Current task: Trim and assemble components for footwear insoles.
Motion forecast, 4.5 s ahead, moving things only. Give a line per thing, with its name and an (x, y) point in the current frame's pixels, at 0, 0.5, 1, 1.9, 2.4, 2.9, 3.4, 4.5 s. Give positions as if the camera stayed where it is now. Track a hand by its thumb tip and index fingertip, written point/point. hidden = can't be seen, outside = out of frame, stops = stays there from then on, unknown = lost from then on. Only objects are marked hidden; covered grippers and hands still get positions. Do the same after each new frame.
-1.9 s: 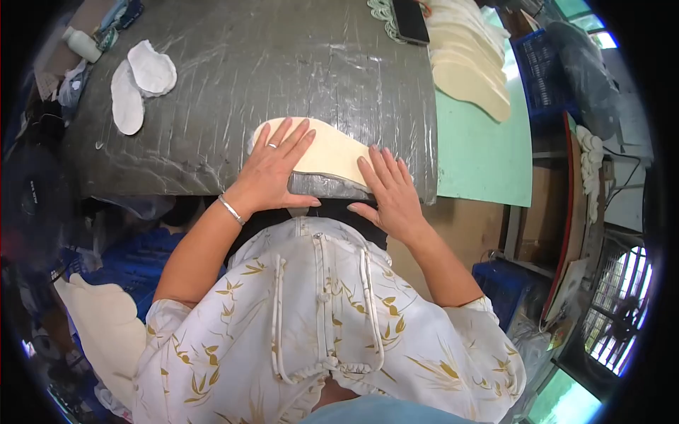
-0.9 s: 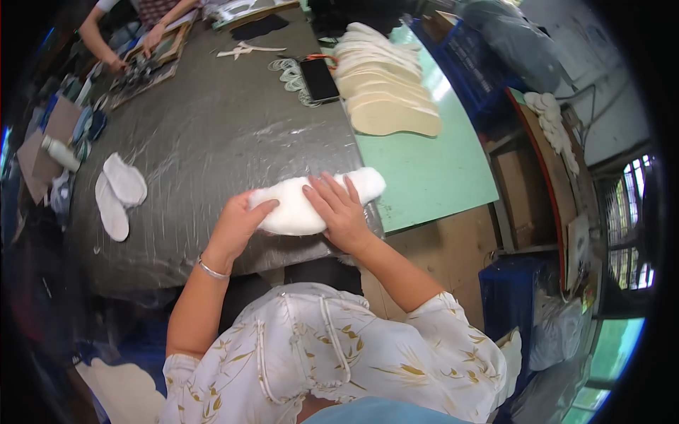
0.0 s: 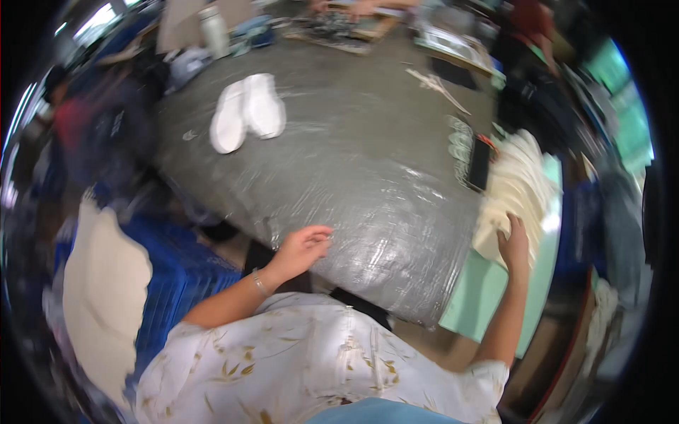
white fleece insole liner: (264, 105) (264, 105) (264, 105) (253, 107) (254, 104) (250, 103) (266, 114) (356, 215)
white fleece insole liner: (228, 118) (228, 118) (228, 118) (218, 108) (232, 131) stops
left hand: (326, 245)/(330, 233) (170, 285)/(148, 270) (172, 285)/(153, 274) (234, 121)/(235, 113) (238, 106)/(239, 103) (229, 106)/(231, 102) (231, 108)/(230, 110) (198, 87)/(195, 80)
right hand: (501, 232)/(509, 213) (343, 223)/(332, 204) (273, 161)/(275, 152) (268, 141)/(274, 132) (271, 138)/(273, 133) (272, 141)/(277, 129) (300, 143)/(303, 141) (405, 275)/(409, 267)

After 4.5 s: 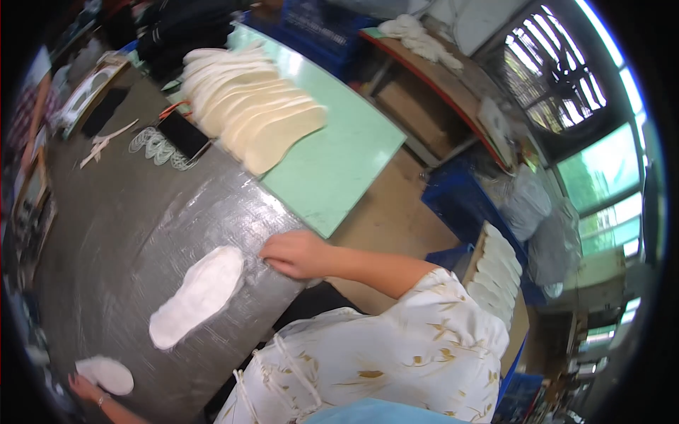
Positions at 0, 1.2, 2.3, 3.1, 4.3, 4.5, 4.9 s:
white fleece insole liner: (197, 296) (202, 296) (207, 333) stops
left hand: (71, 371)/(65, 371) (165, 334)/(163, 328) (170, 370)/(172, 374) outside unknown
right hand: (274, 262)/(267, 256) (254, 245)/(261, 250) (291, 214)/(290, 214) outside outside outside outside

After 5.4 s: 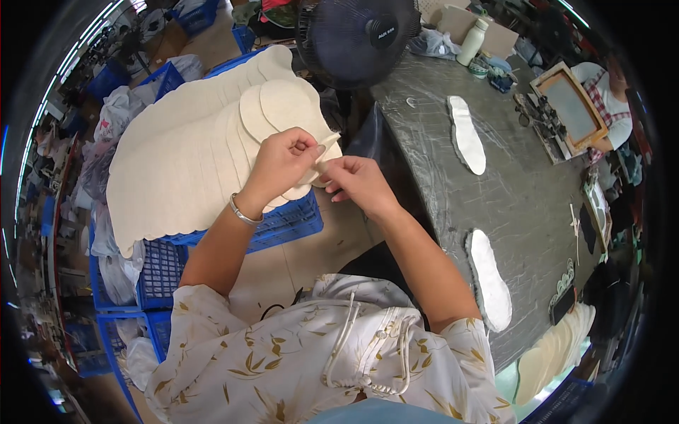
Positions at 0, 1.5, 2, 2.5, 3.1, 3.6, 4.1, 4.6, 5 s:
cream foam insole: (327, 149) (507, 149) (516, 279) (491, 282) (490, 280) stops
left hand: (322, 150)/(318, 150) (482, 36)/(479, 35) (510, 208)/(505, 207) (478, 208)/(470, 208) (478, 205)/(472, 206) (478, 208)/(471, 209) (477, 212)/(469, 212) (481, 222)/(472, 222) (477, 228)/(466, 227)
right hand: (325, 165)/(322, 174) (515, 229)/(510, 215) (521, 332)/(514, 334) (505, 329)/(498, 334) (502, 327)/(495, 329) (502, 327)/(494, 331) (501, 327)/(493, 332) stops

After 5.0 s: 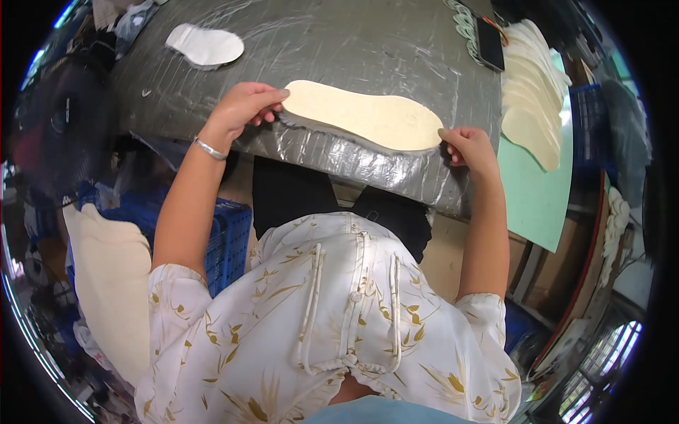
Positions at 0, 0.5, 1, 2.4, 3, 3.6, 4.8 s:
white fleece insole liner: (355, 140) (355, 140) hidden (290, 119) (290, 109) (289, 116) (318, 130)
cream foam insole: (363, 116) (366, 117) (332, 105) (325, 112) (332, 112) stops
left hand: (286, 94)/(282, 103) (296, 94)/(293, 104) (296, 94)/(295, 105) (284, 108)/(289, 111) (284, 107)/(289, 108) (289, 114)/(295, 111) (285, 91)/(285, 87)
right hand: (442, 133)/(447, 145) (452, 116)/(456, 123) (317, 123)/(318, 84) (312, 127)/(311, 92) (322, 129)/(321, 85) unknown

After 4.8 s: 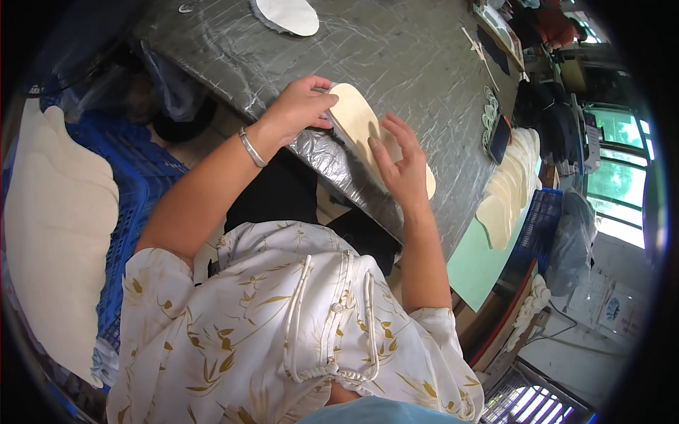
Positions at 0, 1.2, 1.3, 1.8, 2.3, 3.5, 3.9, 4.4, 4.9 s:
white fleece insole liner: (355, 152) (368, 155) (368, 157) (370, 148) (393, 148) (383, 177) (375, 182) (396, 177) (392, 181)
cream foam insole: (371, 138) (379, 140) (378, 140) (394, 137) (389, 154) (409, 157) (379, 173) (448, 150) (449, 152)
left hand: (340, 98)/(332, 90) (357, 131)/(363, 122) (359, 130)/(364, 119) (350, 121)/(342, 99) (349, 133)/(341, 101) (412, 189)/(429, 147) (410, 186)/(423, 162) (449, 152)/(450, 157) (449, 141)/(439, 160)
right hand: (373, 144)/(384, 122) (370, 145)/(384, 110) (369, 148)/(383, 111) (368, 140)/(396, 107) (363, 178)/(384, 151) (444, 182)/(459, 169) (441, 185)/(451, 181) (470, 178)/(487, 160) (454, 180)/(467, 177)

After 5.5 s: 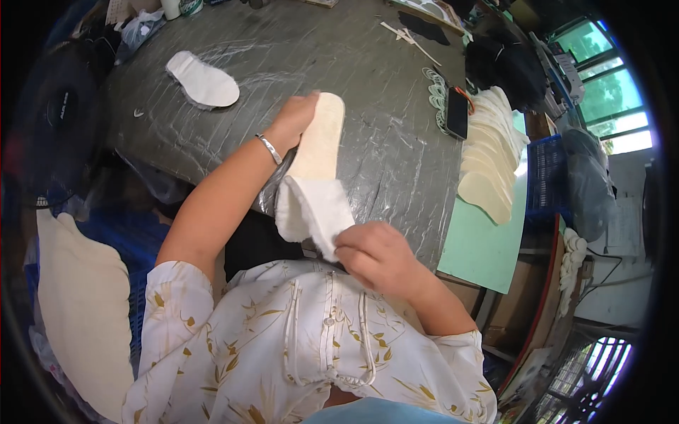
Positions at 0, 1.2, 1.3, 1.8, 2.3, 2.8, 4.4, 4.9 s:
white fleece insole liner: (315, 211) (372, 228) (375, 235) (396, 239) (335, 196) (312, 200) (322, 202) (343, 196)
cream foam insole: (318, 148) (368, 196) (372, 202) (392, 201) (337, 170) (318, 187) (326, 193) (347, 185)
left hand: (313, 91)/(320, 109) (332, 276)/(371, 241) (337, 272)/(370, 245) (360, 247)/(381, 217) (292, 180)/(311, 162) (274, 190)/(305, 171) (300, 213)/(323, 179) (323, 194)/(340, 172)
right hand: (347, 259)/(342, 254) (430, 217)/(426, 206) (431, 223)/(428, 212) (445, 242)/(443, 220) (367, 224)/(366, 193) (344, 210)/(345, 204) (359, 206)/(360, 191) (356, 205)/(366, 199)

